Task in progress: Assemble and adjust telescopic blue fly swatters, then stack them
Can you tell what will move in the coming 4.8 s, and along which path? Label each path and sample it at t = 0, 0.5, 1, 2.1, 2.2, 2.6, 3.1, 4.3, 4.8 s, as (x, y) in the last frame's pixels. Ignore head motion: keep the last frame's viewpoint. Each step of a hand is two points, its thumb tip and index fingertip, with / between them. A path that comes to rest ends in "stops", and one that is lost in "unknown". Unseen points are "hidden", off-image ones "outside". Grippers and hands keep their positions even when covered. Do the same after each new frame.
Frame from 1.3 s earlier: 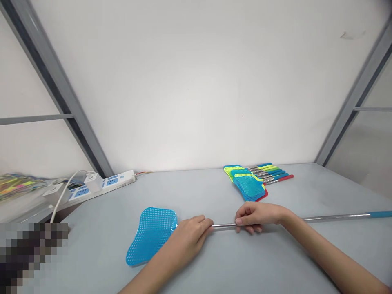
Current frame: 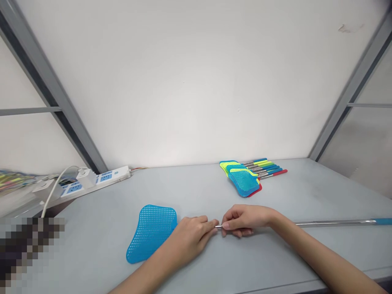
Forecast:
blue telescopic fly swatter: (220, 227) (221, 213) (222, 213) (227, 215) (224, 207) (225, 206) (227, 212) (226, 214) (224, 209)
left hand: (215, 230)/(218, 232) (195, 211)/(183, 223) (198, 213)/(189, 223) (204, 214)/(196, 223) (198, 209)/(191, 217) (196, 210)/(193, 218) (199, 216)/(197, 224) (201, 215)/(199, 223) (194, 209)/(188, 220)
right hand: (227, 228)/(227, 239) (234, 214)/(235, 218) (231, 211)/(237, 221) (241, 221)/(242, 222) (244, 213)/(244, 215) (242, 204)/(243, 210) (242, 208)/(250, 218) (240, 214)/(241, 221) (245, 210)/(249, 212)

